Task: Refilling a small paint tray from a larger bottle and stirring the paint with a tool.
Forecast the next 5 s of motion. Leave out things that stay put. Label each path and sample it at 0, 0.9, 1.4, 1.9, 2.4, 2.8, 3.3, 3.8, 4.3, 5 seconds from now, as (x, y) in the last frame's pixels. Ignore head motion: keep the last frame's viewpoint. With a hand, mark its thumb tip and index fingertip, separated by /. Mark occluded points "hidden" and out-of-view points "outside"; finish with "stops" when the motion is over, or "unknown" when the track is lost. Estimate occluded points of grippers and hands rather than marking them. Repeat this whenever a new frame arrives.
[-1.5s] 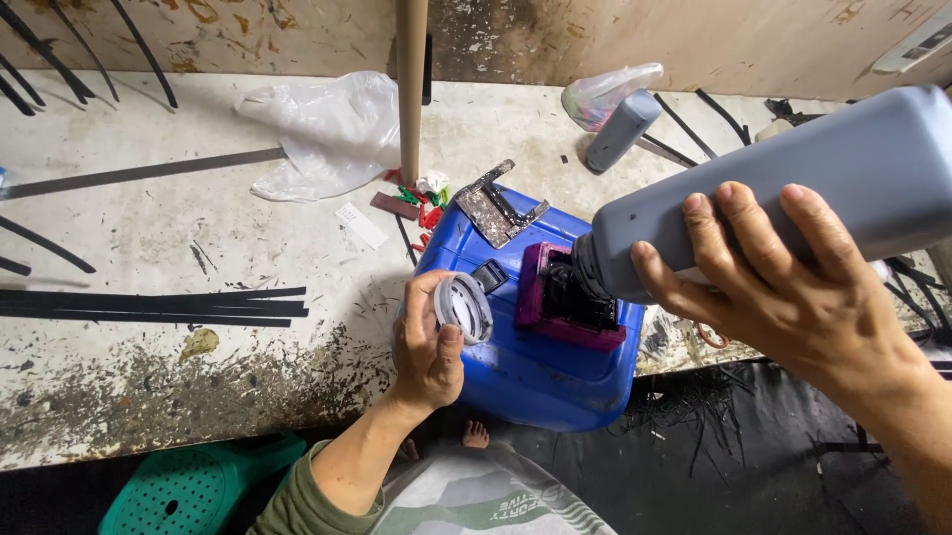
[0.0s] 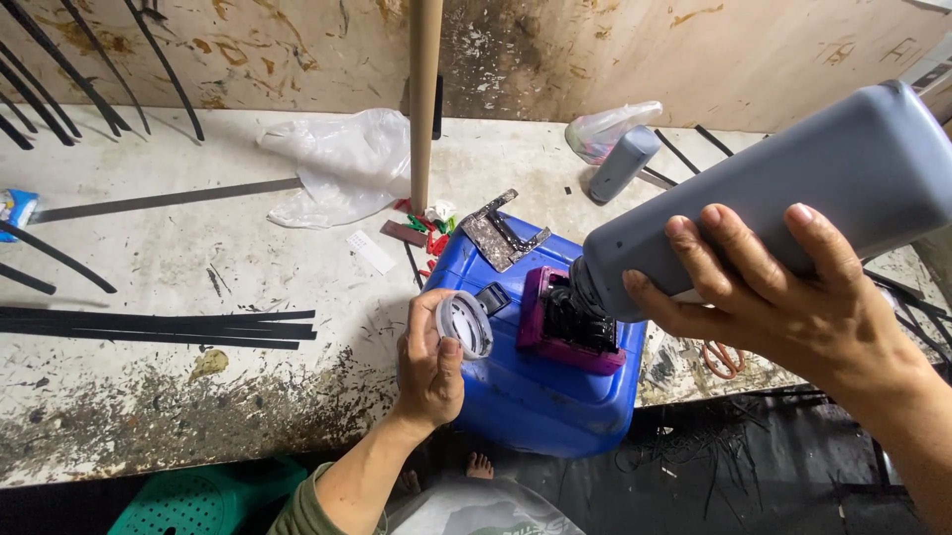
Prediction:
large gray paint bottle with white label: (766, 205) (771, 203) (773, 204) (774, 204) (762, 204) (756, 208) (752, 216) (748, 220) (742, 221) (740, 227)
right hand: (679, 277)/(632, 267) (684, 269)/(638, 258) (680, 270)/(639, 259) (682, 268)/(638, 256) (671, 264)/(633, 257) (662, 263)/(629, 263) (646, 274)/(629, 268) (667, 266)/(629, 270) (654, 271)/(624, 273) (649, 271)/(623, 275)

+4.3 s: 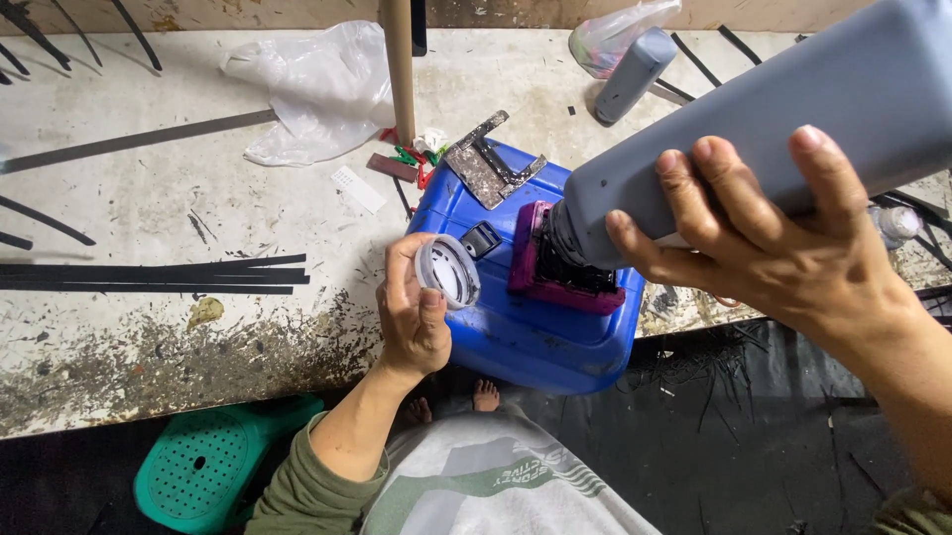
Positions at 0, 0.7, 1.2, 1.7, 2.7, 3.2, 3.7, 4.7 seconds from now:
large gray paint bottle with white label: (766, 134) (763, 141) (772, 132) (767, 129) (772, 132) (770, 141) (766, 140) (774, 152)
right hand: (658, 198)/(621, 203) (652, 198)/(620, 205) (649, 209)/(624, 204) (665, 200)/(627, 199) (666, 183)/(638, 190) (675, 179)/(649, 191) (675, 177)/(646, 182) (690, 173)/(674, 173)

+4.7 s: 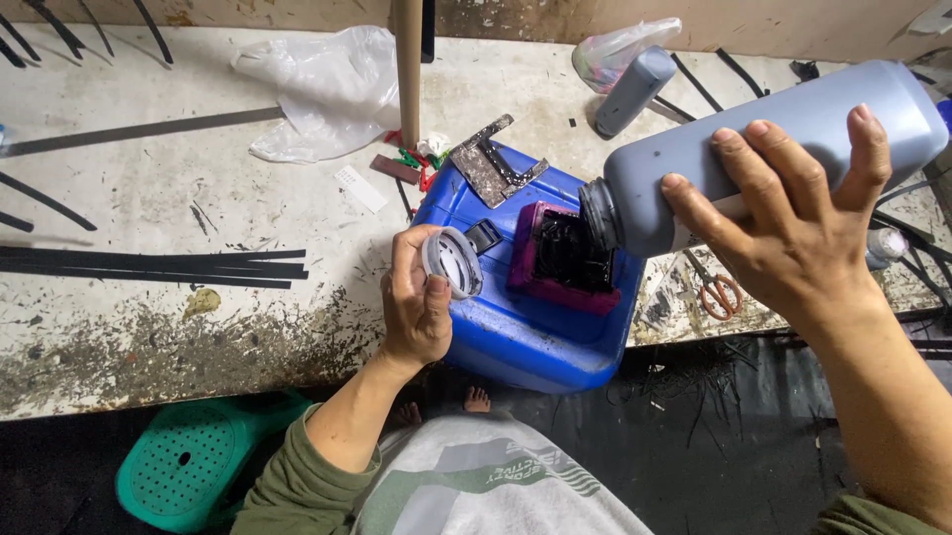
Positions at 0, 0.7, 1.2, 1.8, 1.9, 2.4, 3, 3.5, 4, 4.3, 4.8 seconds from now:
large gray paint bottle with white label: (766, 160) (707, 188) (704, 193) (710, 184) (708, 177) (707, 130) (682, 124) (645, 136) (620, 122) (620, 101) (626, 91)
round gray bottle cap: (454, 263) (492, 258) (493, 288) (472, 284) stops
thin metal stirring rod: hidden hidden hidden hidden hidden hidden hidden hidden hidden (599, 274) (639, 268)
left hand: (438, 280)/(445, 237) (472, 258)/(489, 240) (503, 327)/(486, 258) (484, 333)/(462, 244) (486, 331)/(463, 222) (694, 76)/(639, 116) (731, 113)/(675, 80) (693, 116)/(623, 75) (663, 101)/(590, 71) (661, 101)/(580, 76) (664, 84)/(606, 84)
right hand: (686, 179)/(672, 177) (672, 244)/(727, 137) (671, 242)/(724, 138) (661, 234)/(686, 141) (663, 229)/(680, 140) (672, 183)/(641, 142) (667, 131)/(631, 154) (704, 154)/(757, 107) (608, 282)/(609, 269) (607, 287)/(611, 277) (649, 271)/(648, 270)

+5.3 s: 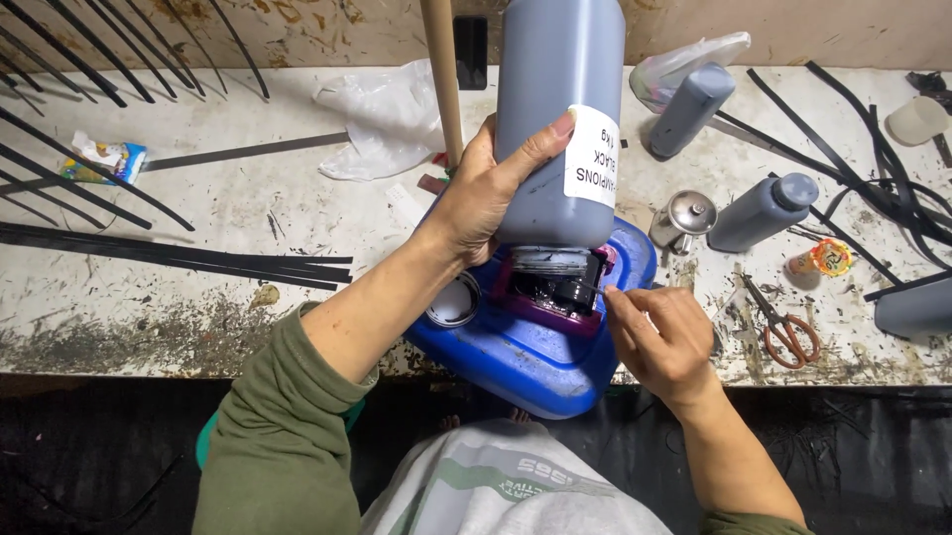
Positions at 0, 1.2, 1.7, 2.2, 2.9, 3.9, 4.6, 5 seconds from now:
large gray paint bottle with white label: (558, 131) (545, 130) (543, 130) (545, 125) (545, 125) (545, 129) (534, 124) (533, 120)
thin metal stirring rod: (592, 290) (590, 283) (619, 284) (604, 284) (599, 276) (594, 290) (598, 273) (631, 275)
left hand: (575, 117)/(555, 116) (553, 125)/(546, 105) (550, 125)/(542, 102) (554, 124)/(551, 102) (551, 117)/(547, 108) (544, 118)/(545, 104) (534, 114)/(530, 101) (525, 108)/(525, 107)
right hand: (613, 297)/(604, 292) (631, 289)/(615, 281) (666, 287)/(646, 278) (631, 297)/(625, 287) (637, 284)/(623, 272) (623, 295)/(612, 286) (636, 283)/(627, 274) (683, 280)/(660, 271)

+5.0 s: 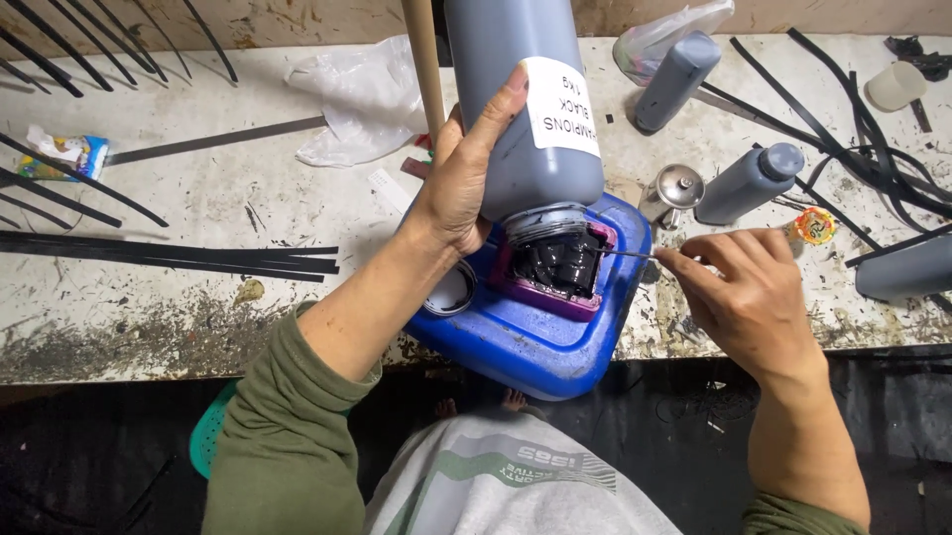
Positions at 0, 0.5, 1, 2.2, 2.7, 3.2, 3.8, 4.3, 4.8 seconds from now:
large gray paint bottle with white label: (524, 97) (524, 102) (514, 98) (508, 111) (526, 112) (520, 111) (530, 109) (489, 101) (416, 128)
thin metal stirring rod: (626, 254) (616, 245) (584, 261) (598, 263) (694, 269) (667, 291) (646, 287) hidden hidden
left hand: (517, 84)/(514, 84) (492, 50)/(518, 58) (470, 69)/(509, 56) (474, 83)/(516, 65) (483, 84)/(524, 65) (480, 80)/(509, 59) (495, 80)/(506, 57) (442, 75)/(490, 54) (341, 122)/(418, 81)
right hand: (678, 257)/(655, 249) (655, 243)/(640, 246) (612, 268)/(602, 262) (639, 278)/(627, 266) (705, 281)/(707, 269) (664, 295)/(666, 288) (644, 290)/(645, 285) (676, 264)/(682, 257) (505, 217)/(509, 132)

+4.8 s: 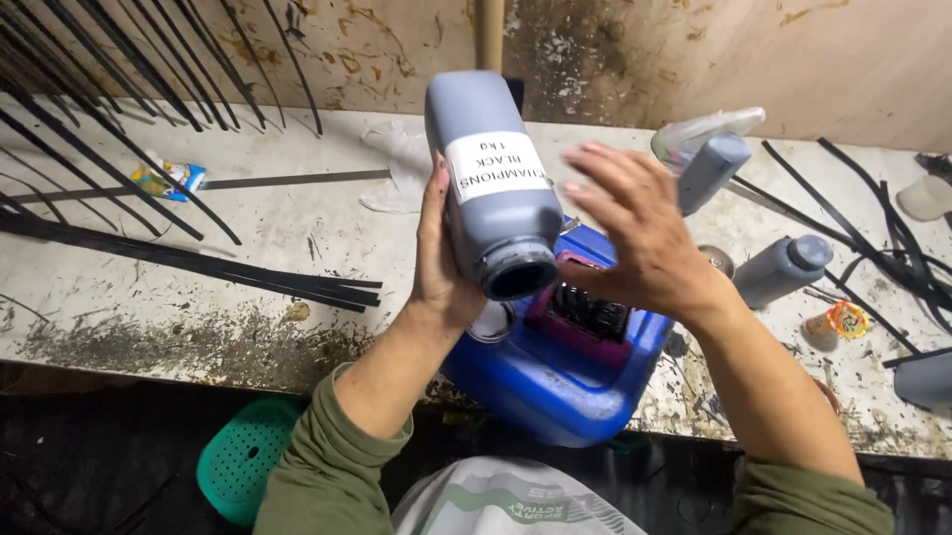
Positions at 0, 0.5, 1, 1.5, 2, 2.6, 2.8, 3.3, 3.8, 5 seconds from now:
large gray paint bottle with white label: (491, 178) (365, 209) (346, 324) (367, 355) (386, 376) (399, 394) (406, 399) (392, 399) (377, 378) (373, 359)
round gray bottle cap: (489, 320) (489, 320) (489, 320) (489, 320) (437, 267) (372, 348) (377, 357) (399, 383) (415, 362) (446, 348)
left hand: (437, 166)/(496, 144) (354, 246)/(375, 192) (378, 381)/(331, 255) (382, 398)/(372, 306) (392, 419)/(392, 320) (398, 439)/(407, 331) (402, 445)/(411, 334) (391, 462)/(404, 330) (391, 447)/(381, 320) (399, 411)/(366, 302)
right hand: (551, 261)/(567, 187) (388, 308)/(357, 178) (351, 357)/(324, 247) (476, 364)/(458, 291) (434, 309)/(420, 235) (388, 390)/(400, 334) (390, 407)/(398, 342) (412, 430)/(362, 360) (414, 445)/(404, 318) (435, 404)/(453, 314)

